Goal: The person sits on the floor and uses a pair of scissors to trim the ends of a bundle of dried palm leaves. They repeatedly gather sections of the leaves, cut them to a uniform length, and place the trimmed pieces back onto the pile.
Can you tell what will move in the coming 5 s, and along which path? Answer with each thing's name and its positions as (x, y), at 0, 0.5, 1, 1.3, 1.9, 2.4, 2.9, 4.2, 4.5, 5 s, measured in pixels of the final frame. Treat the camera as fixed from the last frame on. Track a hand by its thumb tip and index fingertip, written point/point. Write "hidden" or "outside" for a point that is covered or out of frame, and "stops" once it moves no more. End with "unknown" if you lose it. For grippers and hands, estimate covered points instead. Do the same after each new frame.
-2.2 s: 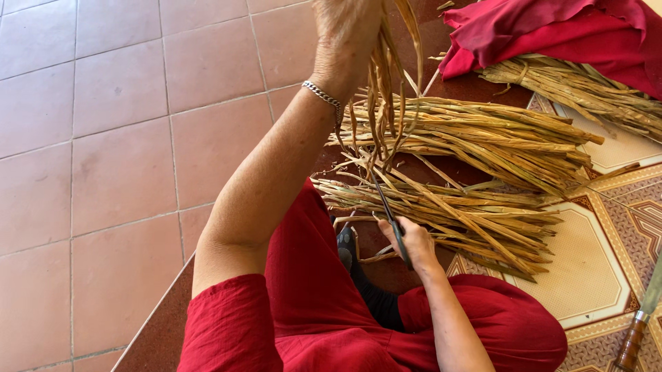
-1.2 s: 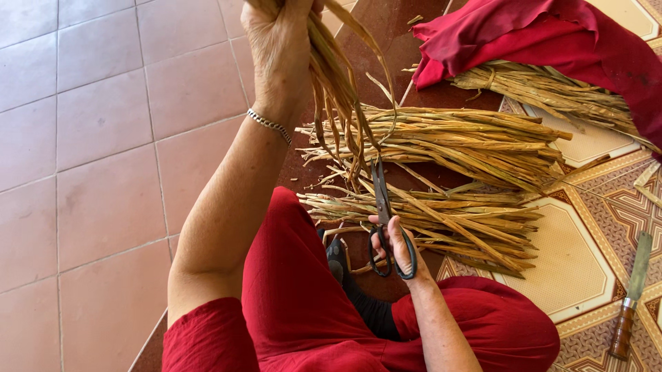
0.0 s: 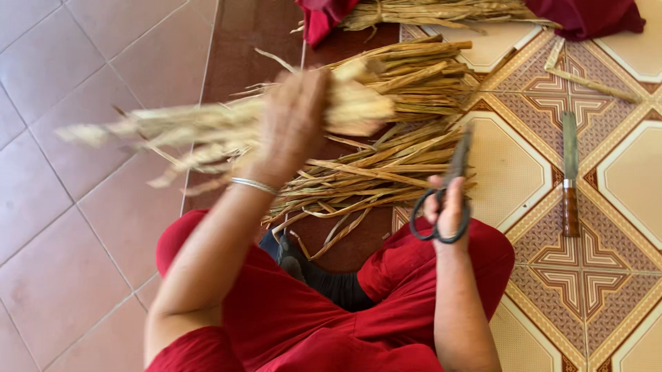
black metal scissors: (451, 184) (536, 201) (506, 187) (482, 186) (390, 185) (391, 170) (380, 183) (410, 178) (379, 189) (366, 194)
bundle of dried palm leaves: (243, 124) (359, 185) (366, 191) (366, 191) hidden hidden hidden hidden hidden hidden
bundle of dried palm leaves: hidden hidden hidden hidden (326, 142) (303, 109) (325, 203) (376, 213) (359, 204) (321, 176)
left hand: (313, 103)/(321, 89) (436, 180)/(436, 159) (375, 158)/(378, 147) (342, 148)/(344, 145) (353, 137)/(354, 133) (324, 106)/(327, 98) (373, 213)/(386, 214) (367, 236)/(367, 224) (357, 169)/(352, 160) (334, 149)/(340, 146)
right hand: (461, 183)/(430, 184) (542, 201)/(514, 188) (501, 182)/(488, 178) (472, 187)/(463, 182) (397, 196)/(380, 183) (396, 172)/(373, 171) (362, 199)/(360, 185) (385, 188)/(385, 184) (357, 215)/(362, 203) (371, 209)/(355, 193)

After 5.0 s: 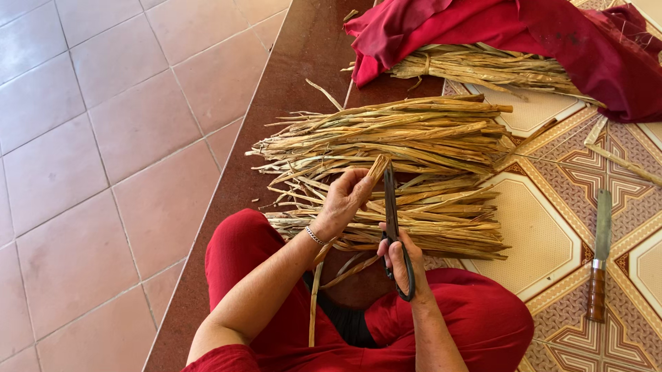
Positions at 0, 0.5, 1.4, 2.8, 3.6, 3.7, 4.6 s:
black metal scissors: (392, 227) (392, 226) (386, 230) (449, 223) (442, 222) (441, 223) (423, 221)
bundle of dried palm leaves: (352, 202) (356, 209) (356, 214) (390, 170) (362, 201) (364, 205) (380, 200)
left hand: (369, 179)/(375, 177) (377, 187)/(379, 190) (374, 187)/(377, 190) (408, 159)/(410, 151) (389, 197)/(387, 197) (389, 203)/(385, 202) (411, 185)/(408, 187)
right hand: (395, 242)/(381, 224) (393, 242)/(383, 222) (384, 240)/(374, 232) (463, 228)/(429, 218) (446, 235)/(428, 217) (443, 232)/(428, 216) (427, 234)/(412, 215)

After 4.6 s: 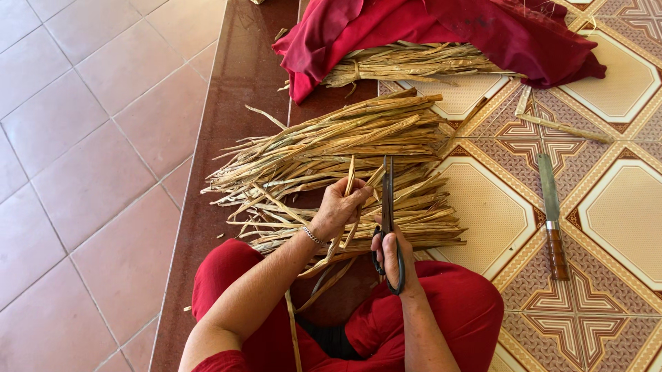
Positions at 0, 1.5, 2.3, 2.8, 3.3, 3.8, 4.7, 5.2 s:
black metal scissors: (388, 222) (417, 221) (396, 218) (395, 223) (445, 220) (422, 217) (396, 220) (434, 219)
bundle of dried palm leaves: (343, 210) (361, 158) (361, 195) (358, 201) (372, 186) (362, 189) (357, 197) (347, 183)
left hand: (369, 190)/(368, 191) (386, 141)/(373, 135) (388, 184)/(389, 183) (385, 191)/(382, 191) (387, 184)/(380, 175) (385, 180)/(382, 177) (383, 185)/(385, 189) (364, 170)/(357, 168)
right hand: (392, 234)/(377, 218) (423, 228)/(402, 218) (394, 229)/(385, 217) (390, 230)/(386, 227) (458, 222)/(429, 213) (429, 219)/(405, 216) (390, 229)/(387, 227) (443, 222)/(414, 218)

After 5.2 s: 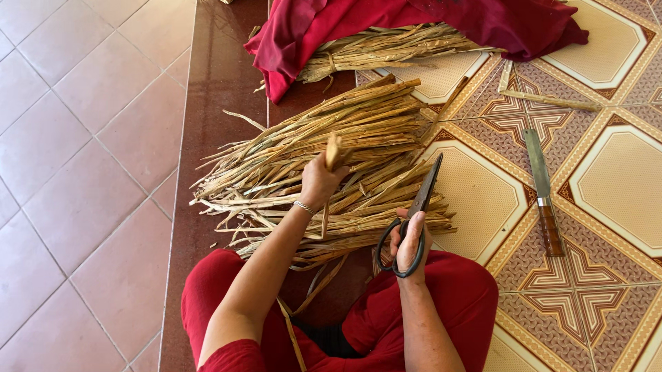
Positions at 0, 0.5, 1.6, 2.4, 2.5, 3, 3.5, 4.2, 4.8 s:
black metal scissors: (416, 212) (405, 212) (416, 211) (379, 217) (375, 218) (372, 219) (371, 220) (398, 216) (417, 211)
bundle of dried palm leaves: (329, 181) (342, 177) (351, 219) (338, 202) (337, 202) (338, 202) (337, 201) (324, 194) (347, 185)
left hand: (345, 167)/(338, 165) (360, 169)/(351, 168) (371, 223)/(373, 219) (356, 184)/(359, 181) (356, 180)/(361, 180) (355, 182)/(357, 183) (354, 184)/(356, 188) (337, 173)/(341, 176) (362, 181)/(360, 178)
right hand: (424, 214)/(397, 212) (415, 212)/(387, 214) (388, 218)/(399, 206) (378, 226)/(369, 213) (378, 229)/(366, 215) (373, 229)/(365, 214) (367, 228)/(362, 229) (403, 220)/(381, 218) (428, 214)/(399, 210)

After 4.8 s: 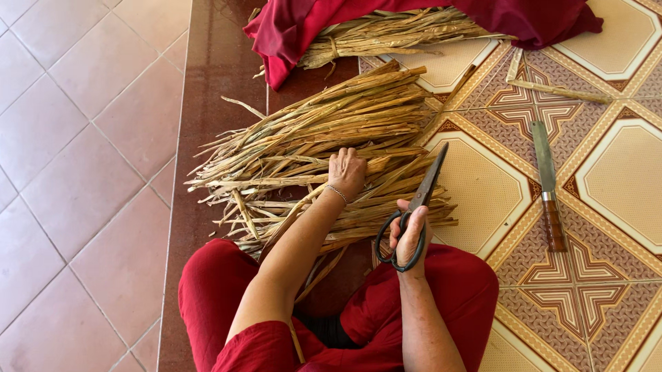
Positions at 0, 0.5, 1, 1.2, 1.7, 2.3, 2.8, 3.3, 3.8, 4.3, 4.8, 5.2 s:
black metal scissors: (417, 206) (379, 207) (373, 210) (375, 210) (421, 206) (398, 204) (391, 208) (376, 212) (380, 211) (383, 214) (396, 205) (399, 204)
bundle of dried palm leaves: (346, 178) (329, 184) (332, 189) (332, 188) (363, 169) (345, 174) (334, 192) (338, 188) (340, 191) (342, 171) (347, 170) (326, 188)
left hand: (362, 173)/(360, 171) (354, 168)/(354, 170) (357, 175)/(357, 179) (357, 175)/(358, 178) (379, 160)/(376, 151) (368, 165)/(363, 166) (358, 184)/(355, 186) (361, 175)/(360, 176) (362, 181)/(361, 185) (361, 166)/(354, 158) (362, 165)/(356, 158) (348, 182)/(349, 176)
right hand: (427, 209)/(398, 204) (379, 215)/(368, 206) (371, 220)/(363, 217) (372, 219)/(364, 221) (433, 208)/(400, 205) (399, 208)/(384, 204) (385, 215)/(381, 208) (368, 219)/(370, 224) (378, 216)/(371, 215) (401, 206)/(365, 220) (405, 209)/(376, 214) (405, 212)/(386, 201)

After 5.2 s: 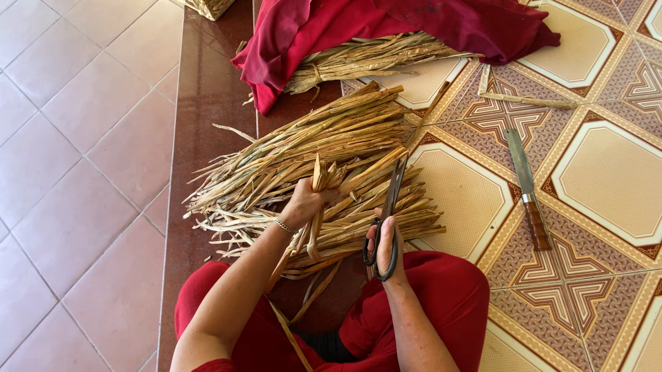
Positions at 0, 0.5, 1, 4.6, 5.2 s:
black metal scissors: (388, 212) (381, 214) (363, 222) (323, 288) (332, 274)
right hand: (394, 218)/(376, 210) (373, 222)/(369, 216) (364, 232)/(356, 218) (336, 298)/(323, 289) (354, 266)/(316, 282)

